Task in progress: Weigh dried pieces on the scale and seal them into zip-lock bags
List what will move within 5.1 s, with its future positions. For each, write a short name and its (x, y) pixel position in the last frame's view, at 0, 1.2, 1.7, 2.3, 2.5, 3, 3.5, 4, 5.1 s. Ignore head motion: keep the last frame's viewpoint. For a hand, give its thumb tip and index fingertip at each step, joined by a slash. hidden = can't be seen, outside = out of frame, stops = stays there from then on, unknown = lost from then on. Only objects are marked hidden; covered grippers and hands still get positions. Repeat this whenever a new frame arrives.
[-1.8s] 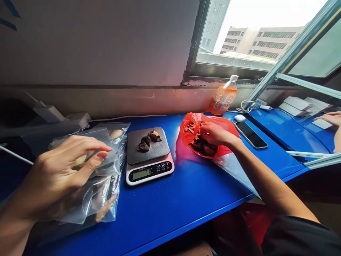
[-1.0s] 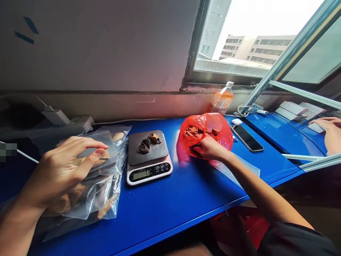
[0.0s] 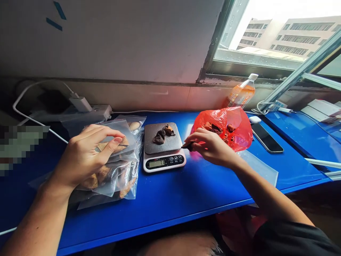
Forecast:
dark dried piece: (187, 146) (170, 142) stops
left hand: (119, 138)/(123, 141) (116, 139)/(118, 140) (119, 140)/(124, 140) (126, 140)/(129, 140) (143, 149)/(147, 149) (166, 146)/(167, 150) (140, 140)/(145, 142) (121, 143)/(127, 144) (111, 149)/(118, 147)
right hand: (195, 146)/(186, 147) (233, 156)/(242, 141) (245, 150)/(252, 139) (221, 136)/(221, 138) (216, 126)/(213, 130) (209, 139)/(203, 134) (208, 134)/(207, 135) (232, 145)/(232, 136) (262, 146)/(254, 158)

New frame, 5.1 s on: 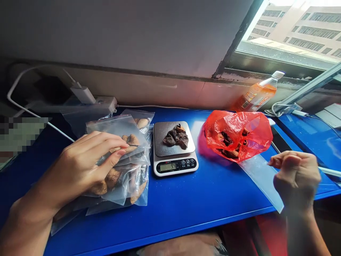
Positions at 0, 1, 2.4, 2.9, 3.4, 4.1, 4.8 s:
red plastic bag: (238, 135) (238, 135) (238, 135) (238, 135) (235, 133) (245, 135) (245, 134)
left hand: (122, 152)/(128, 149) (125, 153)/(132, 150) (124, 153)/(132, 151) (157, 152)/(163, 155) (223, 153)/(217, 149) (222, 136)/(223, 133) (223, 131)/(214, 133)
right hand: (289, 157)/(273, 167) (242, 166)/(241, 164) (183, 133)/(182, 136) unknown

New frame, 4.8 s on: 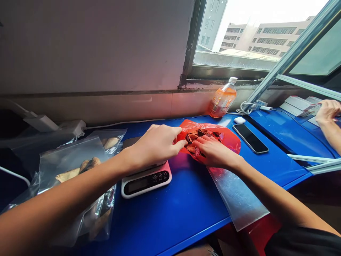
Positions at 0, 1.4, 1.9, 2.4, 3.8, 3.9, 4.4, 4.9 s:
red plastic bag: (210, 139) (212, 138) (211, 139) (207, 138) (204, 145) stops
clear zip-lock bag: (239, 195) (239, 195) (239, 195) (239, 195) (239, 195) (239, 195) (228, 205) (209, 221)
left hand: (185, 141)/(180, 143) (193, 128)/(202, 108) (192, 138)/(200, 116) (191, 138)/(198, 115) (134, 134)/(141, 122) (137, 143)/(145, 129) (123, 161)/(134, 143) (112, 169)/(125, 154)
right hand: (196, 153)/(193, 148) (200, 135)/(193, 131) (204, 129)/(197, 129) (198, 130)/(197, 130) (232, 170)/(232, 171) (226, 171)/(221, 165) unknown

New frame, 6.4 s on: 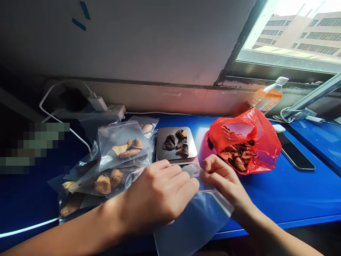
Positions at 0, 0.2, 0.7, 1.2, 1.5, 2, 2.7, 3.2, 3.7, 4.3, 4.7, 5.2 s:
clear zip-lock bag: (193, 215) (196, 218) (145, 189) (130, 151) (129, 150) (121, 166) (128, 166) (121, 194) (175, 166) (176, 162) (170, 162) (176, 168)
bunch of dark dried pieces: (176, 142) (176, 142) (176, 142) (172, 143) (172, 138) (150, 136) (145, 150) (132, 208) (174, 179) (181, 175) (172, 174) (172, 181)
left hand: (189, 184)/(191, 191) (202, 193)/(203, 200) (178, 222)/(205, 189) (156, 159)/(147, 117) (154, 159)/(143, 120) (161, 169)/(135, 125) (149, 170)/(124, 124) (92, 128)/(139, 96) (150, 135)/(148, 129) (154, 139)/(150, 132) (148, 136)/(146, 128) (153, 142)/(152, 132)
right hand: (204, 177)/(208, 177) (209, 192)/(198, 189) (174, 229)/(169, 177) (163, 152)/(169, 140) (164, 145)/(170, 135) (139, 120)/(151, 122) (138, 136)/(139, 134) (167, 138)/(172, 128) (195, 131)/(198, 119) (190, 141)/(190, 140) (188, 153)/(189, 152) (195, 144)/(194, 144)

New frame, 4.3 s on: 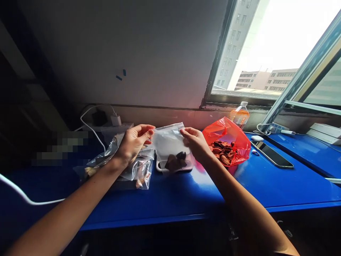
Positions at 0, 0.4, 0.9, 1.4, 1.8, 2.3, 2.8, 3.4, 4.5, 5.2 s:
clear zip-lock bag: (172, 148) (168, 150) (172, 154) (172, 157) (173, 157) (185, 177) (186, 176) (184, 173) (133, 140) (133, 140)
bunch of dark dried pieces: (176, 161) (170, 163) (170, 168) (169, 172) (173, 171) (187, 187) (184, 186) (182, 184) (132, 150) (132, 150)
left hand: (157, 129)/(155, 128) (153, 129)/(152, 127) (156, 131)/(156, 128) (157, 136)/(154, 132) (158, 137)/(154, 133) (168, 148)/(167, 141) (171, 146)/(168, 143) (171, 146)/(169, 145) (131, 123)/(130, 118) (157, 148)/(159, 141)
right hand: (180, 129)/(181, 134) (179, 138)/(181, 142) (183, 131)/(184, 135) (187, 136)/(184, 129) (185, 136)/(180, 129) (173, 150)/(166, 140) (176, 149)/(167, 139) (176, 148)/(169, 135) (193, 130)/(192, 121) (195, 143)/(195, 137)

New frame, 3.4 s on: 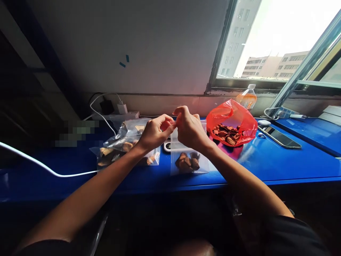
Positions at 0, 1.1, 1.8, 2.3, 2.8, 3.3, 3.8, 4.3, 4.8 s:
clear zip-lock bag: (189, 151) (139, 124) stops
bunch of dark dried pieces: (188, 161) (138, 134) (138, 134) (138, 134) (138, 134) (138, 134) (138, 134) hidden hidden
left hand: (176, 126)/(174, 126) (135, 108)/(134, 104) (162, 130)/(164, 125) (145, 130)/(148, 127) (149, 128)/(149, 128) (148, 126)/(148, 125) (147, 126)/(150, 123) (147, 128)/(144, 124) (147, 126)/(147, 122)
right hand: (181, 128)/(173, 116) (197, 113)/(196, 104) (198, 126)/(198, 121) (196, 131)/(195, 129) (196, 129)/(195, 128) (198, 133)/(196, 134) (197, 134)/(196, 135) stops

